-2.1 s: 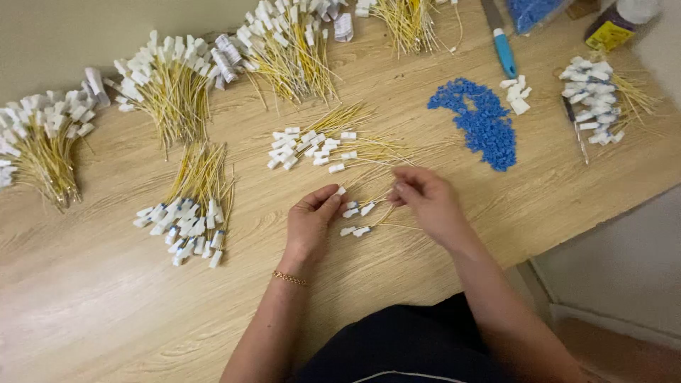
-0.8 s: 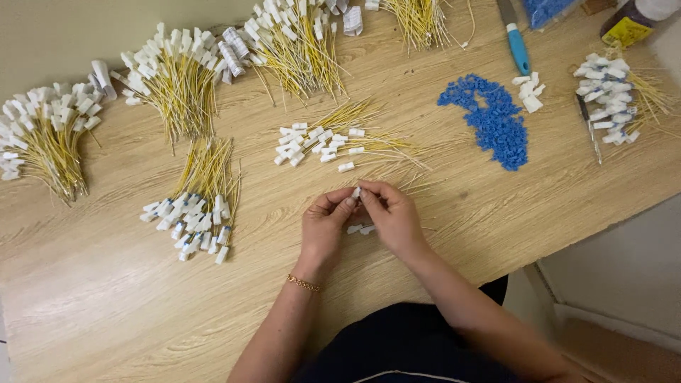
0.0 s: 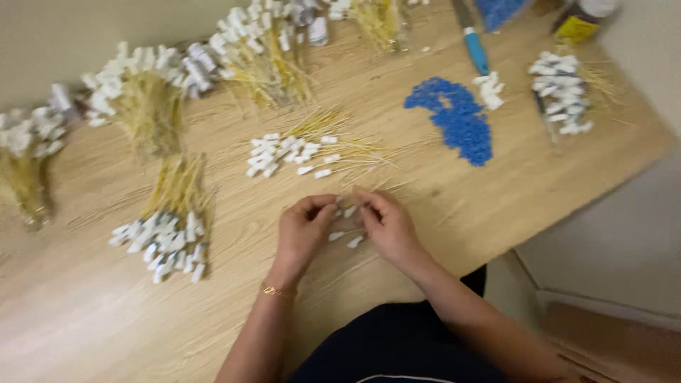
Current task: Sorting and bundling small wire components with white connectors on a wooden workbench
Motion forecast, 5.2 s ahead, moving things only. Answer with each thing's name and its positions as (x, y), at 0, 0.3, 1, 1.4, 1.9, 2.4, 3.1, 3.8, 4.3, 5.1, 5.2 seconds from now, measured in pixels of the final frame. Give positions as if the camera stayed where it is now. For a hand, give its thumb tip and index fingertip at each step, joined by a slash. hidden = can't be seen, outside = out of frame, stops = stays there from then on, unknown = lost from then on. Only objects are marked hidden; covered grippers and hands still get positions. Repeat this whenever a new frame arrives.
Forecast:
yellow wire with white connector: (323, 173) (325, 173) (316, 187) (326, 191) (335, 194) (336, 191) (326, 206) stops
yellow wire with white connector: (305, 170) (305, 170) (305, 170) (305, 170) (305, 170) (305, 170) (305, 170) (310, 178) (313, 187) stops
left hand: (336, 207)/(334, 200) (326, 187)/(319, 174) (316, 197)/(311, 184) (323, 196)/(320, 191) (333, 198)/(333, 192) (330, 195)/(332, 190) (313, 190)/(306, 183) (313, 185)/(307, 173) (314, 194)/(312, 182) stops
right hand: (362, 206)/(354, 194) (466, 169)/(464, 158) (454, 160)/(459, 158) (348, 189)/(348, 179) (346, 185)/(344, 183) (345, 196)/(338, 183) (457, 159)/(456, 152) (445, 164)/(445, 155) (438, 159)/(441, 159) (447, 161)/(449, 159) (444, 162)/(447, 161)

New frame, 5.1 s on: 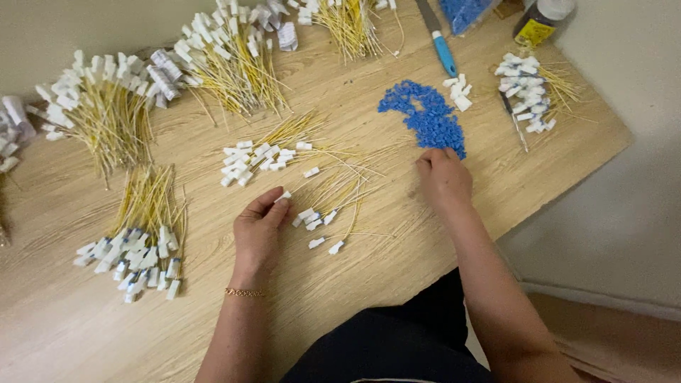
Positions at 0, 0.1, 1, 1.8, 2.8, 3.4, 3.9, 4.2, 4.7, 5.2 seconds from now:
yellow wire with white connector: (284, 197) (286, 194) (296, 194) (316, 197) (307, 216) (307, 216) hidden hidden hidden hidden
yellow wire with white connector: (312, 172) (312, 172) (312, 172) (312, 172) (312, 172) (311, 174) (284, 182) (287, 187) (285, 187) (292, 191)
left hand: (288, 204)/(281, 191) (291, 202)/(283, 188) (294, 202)/(289, 190) (315, 205)/(311, 194) (301, 207)/(300, 196) (308, 182)/(302, 173) (282, 189)/(278, 176) (282, 195)/(282, 183) (280, 195)/(280, 185) (290, 196)/(289, 184)
right hand: (423, 162)/(424, 160) (419, 163)/(422, 162) (379, 176)/(374, 170) (319, 195)/(316, 189) (439, 169)/(438, 160) (442, 171)/(444, 164) (435, 171)/(437, 170) (438, 174)/(436, 170) (425, 172)/(432, 172) (325, 193)/(325, 187)

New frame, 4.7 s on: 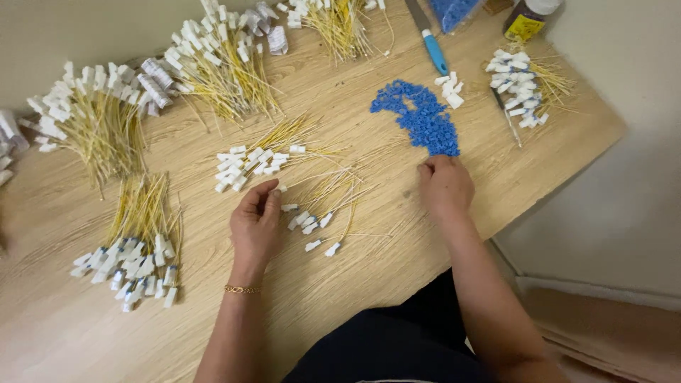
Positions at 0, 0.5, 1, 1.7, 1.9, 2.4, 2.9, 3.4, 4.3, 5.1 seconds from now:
yellow wire with white connector: (281, 188) (288, 192) (307, 197) (318, 198) (325, 197) (303, 201) (297, 208) (297, 208) hidden hidden
yellow wire with white connector: (298, 149) (298, 149) (298, 149) (298, 149) (298, 149) (298, 149) (298, 149) (303, 152) (297, 178) (316, 186)
left hand: (276, 197)/(275, 186) (286, 197)/(284, 185) (305, 205)/(302, 192) (311, 203)/(310, 192) (323, 201)/(323, 191) (304, 204)/(305, 196) (280, 158)/(281, 151) (299, 152)/(298, 151) (297, 183)/(292, 173) (318, 194)/(312, 185)
right hand: (421, 169)/(428, 168) (320, 193)/(320, 186) (306, 192)/(306, 189) (324, 205)/(316, 190) (335, 206)/(326, 188) (430, 165)/(431, 160) (431, 160)/(437, 160) (400, 180)/(398, 174) (323, 180)/(321, 174) (323, 192)/(315, 179)

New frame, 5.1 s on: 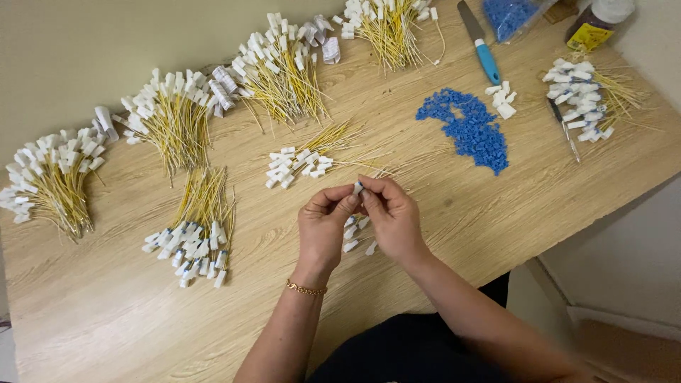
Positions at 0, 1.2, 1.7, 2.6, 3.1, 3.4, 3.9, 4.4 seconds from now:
yellow wire with white connector: (358, 187) (337, 207) (337, 207) hidden hidden hidden hidden hidden
yellow wire with white connector: hidden hidden (323, 179) (324, 193) (343, 204) (345, 203) stops
small blue plastic clip: hidden hidden hidden (370, 195) (345, 195) (347, 197) (350, 198) (352, 200)
left hand: (358, 195)/(354, 186) (316, 185)/(313, 171) (320, 187)/(321, 181) (323, 199)/(320, 186) (341, 211)/(339, 196) (343, 210)/(343, 197) stops
right hand: (364, 192)/(357, 180) (496, 171)/(505, 177) (430, 188)/(429, 178) (375, 197)/(370, 188) (345, 200)/(344, 192) (347, 205)/(340, 196) (351, 203)/(350, 192) (353, 210)/(350, 195)

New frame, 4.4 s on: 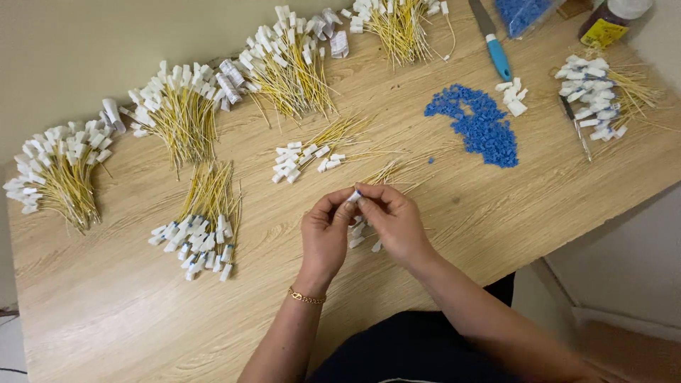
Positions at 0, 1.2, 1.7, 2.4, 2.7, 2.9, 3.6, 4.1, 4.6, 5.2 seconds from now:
yellow wire with white connector: (354, 197) (338, 196) hidden hidden hidden hidden hidden hidden hidden hidden
yellow wire with white connector: (337, 157) (338, 156) (341, 158) (335, 163) (352, 183) (357, 185) (366, 184) (366, 185) (366, 188) (342, 206)
small blue plastic clip: (431, 161) hidden (429, 161) (390, 173) (362, 179) (362, 182) (372, 181) (370, 181) (370, 186) hidden
left hand: (353, 202)/(353, 189) (335, 170)/(333, 159) (338, 160)/(336, 157) (338, 165)/(336, 155) (358, 190)/(350, 172) (359, 196)/(355, 180) (364, 194)/(363, 181) (365, 194)/(364, 181) (363, 194)/(362, 184) (340, 195)/(338, 190)
right hand: (359, 203)/(357, 188) (424, 161)/(434, 165) (434, 168)/(430, 161) (390, 181)/(391, 168) (366, 184)/(363, 173) (364, 185)/(363, 173) (374, 185)/(370, 174) (373, 184)/(369, 176) (372, 194)/(369, 183) (492, 177)/(494, 170)

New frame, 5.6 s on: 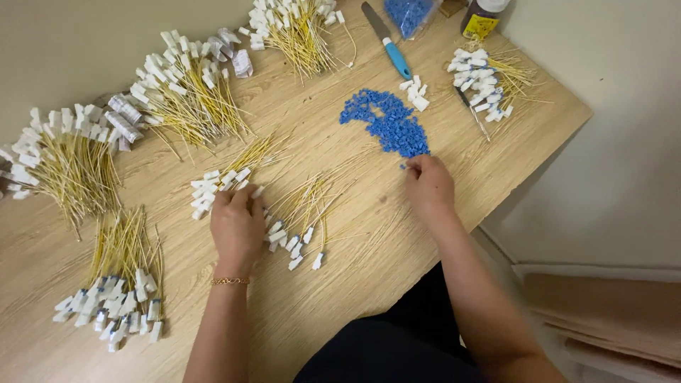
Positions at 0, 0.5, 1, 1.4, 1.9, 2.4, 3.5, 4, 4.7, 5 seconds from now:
yellow wire with white connector: (257, 191) (258, 200) (256, 202) (276, 206) (280, 209) (282, 211) hidden hidden hidden hidden
yellow wire with white connector: hidden hidden hidden hidden hidden hidden (240, 202) (257, 210) (279, 211) (284, 211)
left hand: (258, 199)/(252, 189) (261, 207)/(255, 195) (266, 210)/(257, 196) (279, 215)/(274, 202) (279, 216)/(274, 205) (290, 220)/(287, 212) (234, 207)/(235, 201) (250, 217)/(249, 210) (279, 220)/(277, 206) (282, 218)/(280, 206)
right hand: (411, 171)/(410, 167) (401, 165)/(404, 167) (286, 204)/(287, 192) (279, 201)/(280, 194) (281, 218)/(276, 204) (306, 214)/(296, 199) (385, 176)/(389, 170) (348, 183)/(354, 183) (282, 215)/(278, 204) (289, 218)/(280, 202)

